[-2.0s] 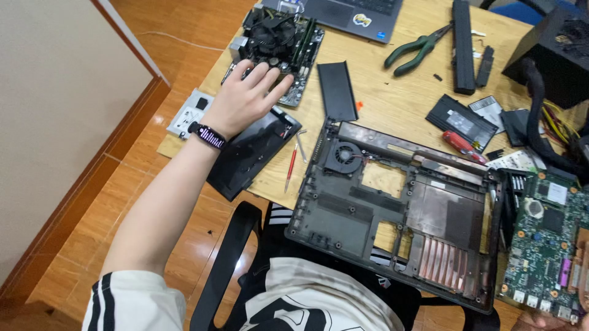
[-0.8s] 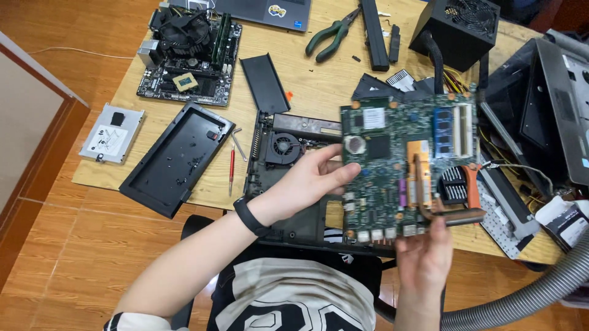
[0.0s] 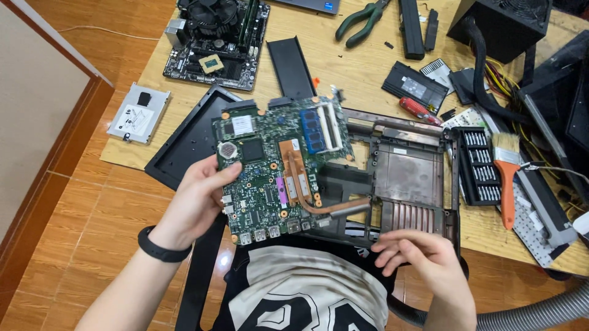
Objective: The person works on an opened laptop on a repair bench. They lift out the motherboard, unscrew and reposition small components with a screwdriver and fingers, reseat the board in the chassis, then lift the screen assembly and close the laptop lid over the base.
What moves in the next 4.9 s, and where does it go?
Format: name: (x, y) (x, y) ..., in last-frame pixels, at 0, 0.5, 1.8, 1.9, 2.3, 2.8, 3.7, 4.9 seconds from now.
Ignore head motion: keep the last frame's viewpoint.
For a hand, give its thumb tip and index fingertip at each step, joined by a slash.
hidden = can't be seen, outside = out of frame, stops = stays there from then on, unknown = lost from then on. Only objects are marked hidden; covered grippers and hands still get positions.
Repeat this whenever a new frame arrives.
green laptop motherboard: (278, 173) (312, 158) (347, 255) (342, 263) (352, 210) (345, 166) (352, 194) (347, 189)
left hand: (240, 168)/(253, 162) (296, 203)/(298, 182) (227, 172)/(273, 166) (248, 188)/(283, 180) (235, 180)/(260, 162) (320, 257)/(334, 176) (299, 208)/(313, 192) (325, 142)/(324, 140)
right hand: (403, 239)/(384, 236) (367, 222)/(373, 196) (436, 247)/(421, 221) (437, 247)/(425, 225) (445, 233)/(437, 211) (369, 233)/(388, 205) (423, 218)/(426, 186) (392, 207)/(402, 172)

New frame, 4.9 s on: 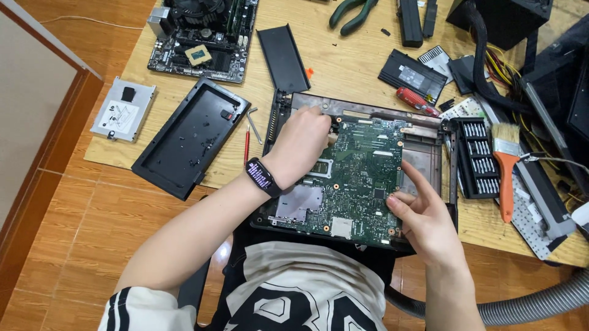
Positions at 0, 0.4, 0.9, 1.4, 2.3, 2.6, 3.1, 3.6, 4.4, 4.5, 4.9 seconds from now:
green laptop motherboard: (345, 182) (346, 182) (331, 172) (327, 172) (326, 171) (326, 170) (325, 173) stops
left hand: (321, 134)/(321, 133) (320, 119)/(318, 118) (327, 121)/(326, 117) (327, 122)/(324, 119) (327, 121)/(327, 116) (325, 125)/(327, 120) (322, 122)/(324, 118) (320, 122)/(323, 116) (321, 122)/(319, 121) (321, 122)/(319, 119) (318, 120)/(315, 116)
right hand: (390, 200)/(400, 164) (392, 201)/(403, 165) (371, 196)/(386, 159) (369, 192)/(383, 156) (369, 160)/(371, 144) (365, 152)/(369, 128) (369, 147)/(370, 124) (370, 142)/(378, 116) (367, 145)/(370, 121) stops

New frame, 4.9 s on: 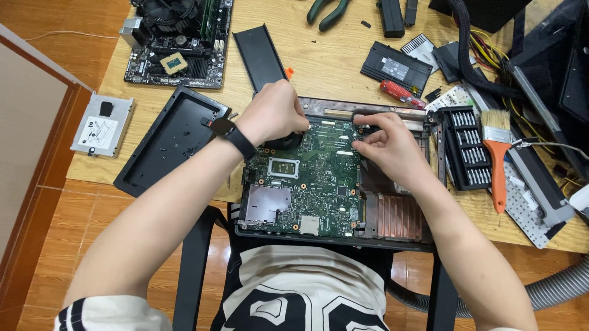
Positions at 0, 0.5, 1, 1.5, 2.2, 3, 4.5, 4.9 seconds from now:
green laptop motherboard: (309, 177) (309, 178) (310, 177) (311, 176) (312, 175) (316, 177) (317, 172) (317, 167)
left hand: (302, 123)/(299, 119) (301, 123)/(300, 124) (305, 129)/(302, 128) (306, 129)/(306, 126) (306, 127)/(304, 125) (298, 157)/(296, 141) (282, 158)/(278, 121) (278, 121)/(257, 99)
right hand: (353, 145)/(355, 123) (353, 145)/(355, 124) (353, 144)/(355, 124) (355, 142)/(356, 122) (368, 133)/(368, 122) (368, 141)/(369, 120) (371, 133)/(371, 119) (375, 126)/(375, 121)

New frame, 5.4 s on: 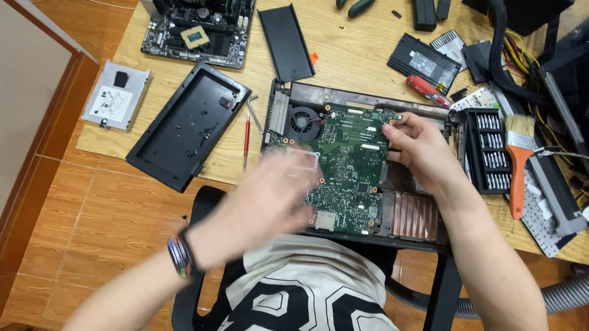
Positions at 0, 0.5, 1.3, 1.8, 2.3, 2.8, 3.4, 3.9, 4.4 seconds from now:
green laptop motherboard: (331, 168) (328, 162) (328, 145) (329, 150) (329, 150) (328, 154) (330, 153) (330, 152) (327, 149)
black laptop bottom chassis: (356, 165) (357, 158) (359, 144) (357, 148) (358, 147) (359, 147) (363, 147) (363, 145) (359, 143)
left hand: (309, 214)/(312, 169) (304, 234)/(327, 213) (301, 222)/(321, 188) (286, 217)/(297, 181) (285, 215)/(296, 178) (291, 85)/(272, 55) (289, 87)/(279, 53) (290, 91)/(261, 93) (289, 93)/(265, 98)
right hand: (387, 127)/(386, 125) (384, 115)/(379, 112) (380, 113)/(386, 100) (383, 114)/(389, 102) (375, 116)/(387, 109) (315, 170)/(319, 131) (314, 170)/(316, 134) (307, 171)/(302, 136) (290, 164)/(275, 138)

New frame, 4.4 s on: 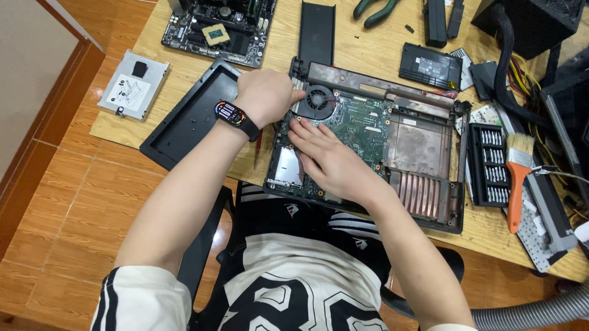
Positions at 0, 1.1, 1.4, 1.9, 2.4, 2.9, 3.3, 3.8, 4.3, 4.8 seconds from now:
black laptop bottom chassis: (368, 145) (374, 148) (374, 150) (370, 151) (371, 150) (370, 151) (372, 154) (365, 154) (368, 155) (367, 159)
left hand: (305, 95)/(281, 98) (296, 133)/(273, 131) (284, 145)/(271, 150) (264, 206)/(263, 179) (269, 206)/(262, 190) (272, 205)/(264, 189) (270, 205)/(255, 183) (261, 201)/(248, 185) (264, 203)/(258, 188) (268, 208)/(259, 186)
right hand: (303, 158)/(291, 133) (300, 178)/(291, 152) (302, 185)/(291, 161) (311, 206)/(284, 182) (297, 213)/(285, 183) (297, 211)/(286, 183) (298, 215)/(286, 184) (292, 214)/(282, 185) (295, 215)/(283, 186) (460, 173)/(463, 166)

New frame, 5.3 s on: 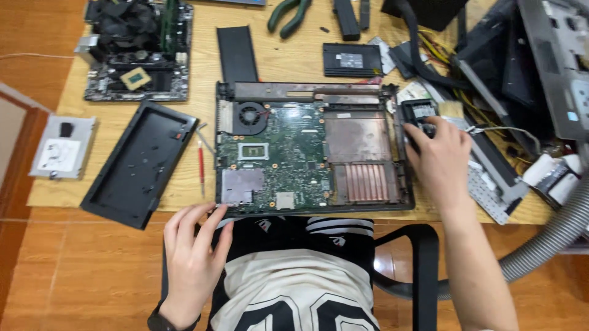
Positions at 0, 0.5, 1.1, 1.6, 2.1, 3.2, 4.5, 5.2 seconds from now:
silver precision screwdriver: hidden hidden (416, 180) (436, 185) (302, 182) (304, 180) (303, 186) (314, 200)
left hand: (229, 226)/(222, 207) (271, 218)/(259, 191) (274, 212)/(250, 177) (134, 206)/(127, 207) (118, 161)/(120, 151) (148, 172)/(148, 164) (213, 201)/(226, 201) (255, 196)/(268, 191)
right hand: (407, 146)/(408, 128) (405, 155)/(411, 148) (420, 193)/(428, 186) (435, 185)/(429, 181) (308, 184)/(305, 177) (308, 182)/(306, 175) (306, 185)/(310, 174) (302, 200)/(314, 189)

